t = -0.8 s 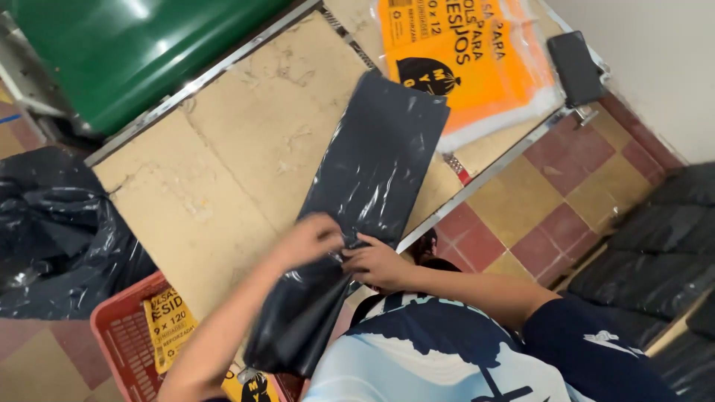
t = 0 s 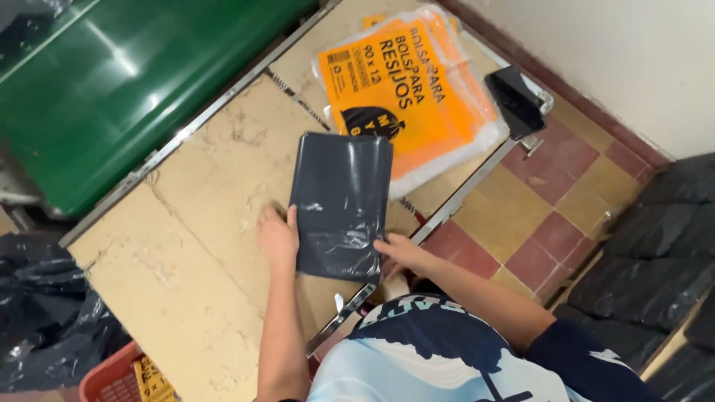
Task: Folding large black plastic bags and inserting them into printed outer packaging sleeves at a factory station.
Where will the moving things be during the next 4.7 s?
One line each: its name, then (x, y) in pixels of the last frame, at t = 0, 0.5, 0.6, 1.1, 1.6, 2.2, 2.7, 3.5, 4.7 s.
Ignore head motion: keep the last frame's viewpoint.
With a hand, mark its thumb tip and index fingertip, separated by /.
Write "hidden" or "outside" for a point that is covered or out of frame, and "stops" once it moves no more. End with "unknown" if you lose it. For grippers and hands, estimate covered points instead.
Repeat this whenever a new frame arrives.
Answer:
folded black plastic bags: (341, 207) (343, 227) (359, 232) (494, 223) (458, 216) (287, 224) (245, 228) (418, 184) (342, 256)
orange printed packaging sleeve: (385, 89) (385, 89) (385, 89) (380, 99) (384, 98) (252, 237) (211, 266) (251, 231) (246, 231)
left hand: (293, 208)/(278, 215) (341, 211)/(335, 203) (376, 216)/(370, 205) (377, 165)/(375, 153) (366, 128)/(370, 129) (286, 290)/(284, 283) (252, 339)/(253, 333) (314, 234)/(310, 237) (288, 306)/(286, 309)
right hand: (373, 243)/(375, 246) (406, 194)/(413, 135) (426, 202)/(425, 165) (555, 216)/(553, 213) (516, 207)/(513, 201) (306, 221)/(304, 216) (234, 251)/(250, 233) (453, 176)/(462, 160) (326, 200)/(321, 194)

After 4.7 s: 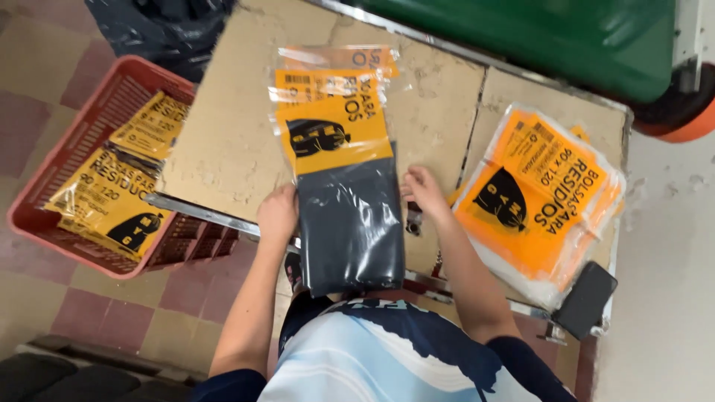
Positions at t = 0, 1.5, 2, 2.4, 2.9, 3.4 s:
folded black plastic bags: (349, 221) (277, 228) (59, 191) (117, 198) (117, 198) hidden
orange printed packaging sleeve: (333, 125) (276, 212) (56, 186) (117, 198) (117, 198) hidden
orange printed packaging sleeve: (335, 63) (335, 63) (327, 118) (325, 122) (397, 210) (520, 216)
left hand: (295, 196)/(291, 196) (184, 233)/(185, 207) (1, 203)/(8, 206) (218, 178)/(217, 177) (341, 192)/(351, 179) (406, 39)/(404, 53)
right hand: (403, 178)/(404, 172) (189, 259)/(201, 269) (325, 165)/(332, 141) (319, 177)/(329, 159) (429, 192)/(425, 193) (579, 179)/(572, 185)

